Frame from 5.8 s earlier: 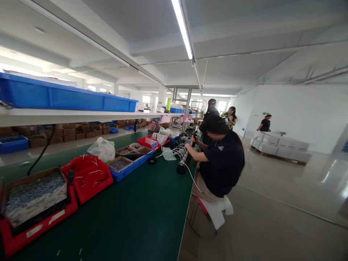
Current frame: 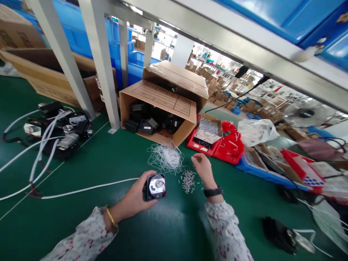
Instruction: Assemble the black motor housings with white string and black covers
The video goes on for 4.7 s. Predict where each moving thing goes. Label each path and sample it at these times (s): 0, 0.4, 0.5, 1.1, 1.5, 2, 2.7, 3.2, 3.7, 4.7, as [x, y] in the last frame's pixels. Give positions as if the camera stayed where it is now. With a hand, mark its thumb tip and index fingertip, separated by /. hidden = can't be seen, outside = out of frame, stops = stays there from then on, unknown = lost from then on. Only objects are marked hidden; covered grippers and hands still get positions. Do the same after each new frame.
black motor housing with metal valve and white cable: [156, 186] [156, 186] [155, 184] [156, 186] [155, 186] [167, 194] [161, 197] [166, 197] [166, 198] [169, 199]
thin white string loop: hidden hidden [181, 154] [202, 150] [211, 208] [210, 216] [163, 229] [177, 182] [166, 187] [171, 190]
left hand: [154, 201]/[156, 174] [155, 198]/[156, 172] [154, 198]/[155, 172] [155, 199]/[155, 173] [158, 197]/[154, 171] [170, 209]/[166, 180] [169, 220]/[169, 184] [168, 219]/[168, 179] [164, 213]/[161, 178] [165, 214]/[166, 188]
right hand: [191, 156]/[192, 157] [185, 154]/[186, 153] [185, 155]/[185, 155] [208, 141]/[210, 144] [219, 199]/[221, 203] [219, 212]/[221, 213] [170, 205]/[171, 209] [176, 189]/[175, 193] [169, 183]/[166, 186] [177, 190]/[174, 189]

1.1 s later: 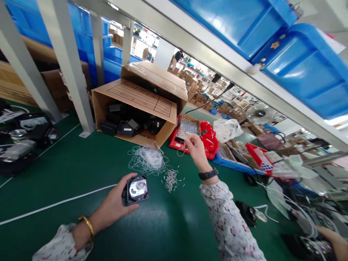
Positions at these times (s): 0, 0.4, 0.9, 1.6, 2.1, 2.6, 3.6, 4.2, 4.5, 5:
black motor housing with metal valve and white cable: [136, 190] [136, 190] [148, 196] [142, 201] [147, 200] [147, 200] [150, 201] [152, 203] [151, 197] [151, 196]
thin white string loop: [181, 149] [190, 202] [191, 209] [143, 233] [158, 183] [148, 189] [153, 192] [152, 192] hidden hidden
left hand: [136, 203]/[135, 176] [139, 201]/[135, 175] [152, 210]/[147, 182] [151, 222]/[150, 185] [149, 221]/[149, 180] [145, 216]/[142, 181] [146, 217]/[147, 190] [150, 186]/[148, 190] [145, 193]/[149, 177] [143, 207]/[149, 176]
right hand: [186, 140]/[188, 143] [197, 192]/[199, 195] [198, 204]/[200, 204] [150, 207]/[151, 211] [157, 189]/[156, 193] [151, 185]/[147, 188] [158, 190]/[156, 190] [160, 190]/[156, 190] [162, 198]/[161, 183] [158, 207]/[161, 182]

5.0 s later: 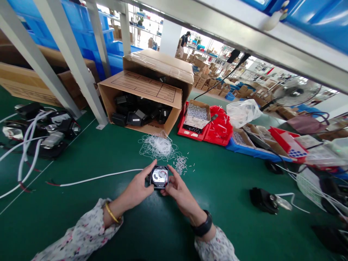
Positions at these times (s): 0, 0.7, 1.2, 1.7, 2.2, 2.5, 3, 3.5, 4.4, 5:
black motor housing with metal valve and white cable: [159, 177] [158, 177] [158, 178] [157, 178] [156, 177] [158, 177] [149, 180] [150, 191] [151, 197] [144, 191]
black square plastic cover: hidden hidden hidden [124, 124] [166, 163] [201, 195] [156, 179] [154, 184] [153, 207] [144, 200]
right hand: [165, 186]/[168, 166] [161, 187]/[168, 166] [165, 134]/[164, 134] [131, 119]/[133, 123] unknown

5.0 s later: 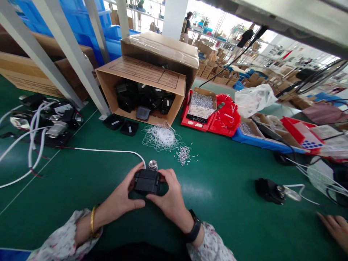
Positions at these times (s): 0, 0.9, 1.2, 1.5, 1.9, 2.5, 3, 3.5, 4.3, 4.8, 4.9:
black motor housing with metal valve and white cable: [147, 179] [144, 186] [143, 187] [143, 187] [145, 185] [155, 174] [151, 168] [152, 169] [153, 171] stops
black square plastic cover: [147, 187] [143, 195] [142, 197] [141, 197] [144, 192] [160, 171] [192, 170] [174, 182] [180, 184] stops
left hand: [145, 196]/[142, 164] [141, 205]/[139, 178] [141, 208]/[139, 181] [141, 206]/[140, 180] [138, 198]/[140, 177] [158, 181]/[155, 161] [157, 182]/[151, 156] [156, 181]/[152, 159] [148, 180]/[154, 162] stops
right hand: [150, 197]/[155, 174] [151, 200]/[149, 178] [148, 204]/[148, 178] [144, 205]/[149, 179] [146, 203]/[152, 181] [157, 179]/[170, 160] [202, 164]/[190, 157] [171, 185]/[174, 171] [156, 181]/[162, 169] stops

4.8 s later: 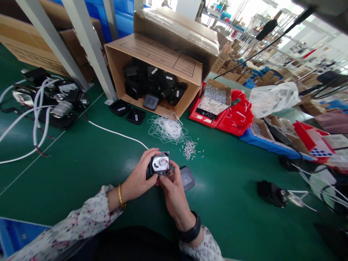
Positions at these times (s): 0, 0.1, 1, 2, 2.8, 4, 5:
black motor housing with metal valve and white cable: [160, 165] [159, 165] [159, 164] [153, 174] [176, 175] [187, 177] [186, 176]
black square plastic cover: [186, 178] [186, 178] [187, 172] [144, 180] [174, 185] [186, 186] [185, 185]
left hand: [154, 174]/[161, 156] [154, 173]/[161, 155] [159, 176]/[159, 154] [153, 180]/[155, 165] [171, 186]/[181, 169] [179, 164]/[183, 166] [176, 160]/[182, 155]
right hand: [162, 176]/[169, 162] [164, 176]/[168, 163] [186, 182]/[188, 160] [151, 192]/[158, 172] [202, 175]/[200, 169] [199, 171]/[198, 170] [206, 168]/[201, 166]

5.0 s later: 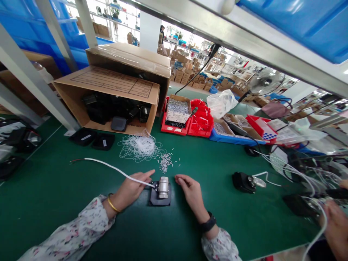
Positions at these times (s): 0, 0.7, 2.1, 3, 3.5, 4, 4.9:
black motor housing with metal valve and white cable: [161, 192] [161, 192] [162, 194] hidden hidden hidden [218, 174]
black motor housing with metal valve and white cable: [8, 165] [8, 165] [8, 165] [8, 165] outside [57, 179] [115, 183]
left hand: [149, 178]/[155, 170] [147, 174]/[148, 176] [143, 185]/[140, 171] [126, 195]/[132, 179] outside [48, 185]/[41, 166] [116, 193]/[108, 172]
right hand: [180, 177]/[176, 176] [181, 189]/[178, 189] [161, 211]/[166, 177] unknown

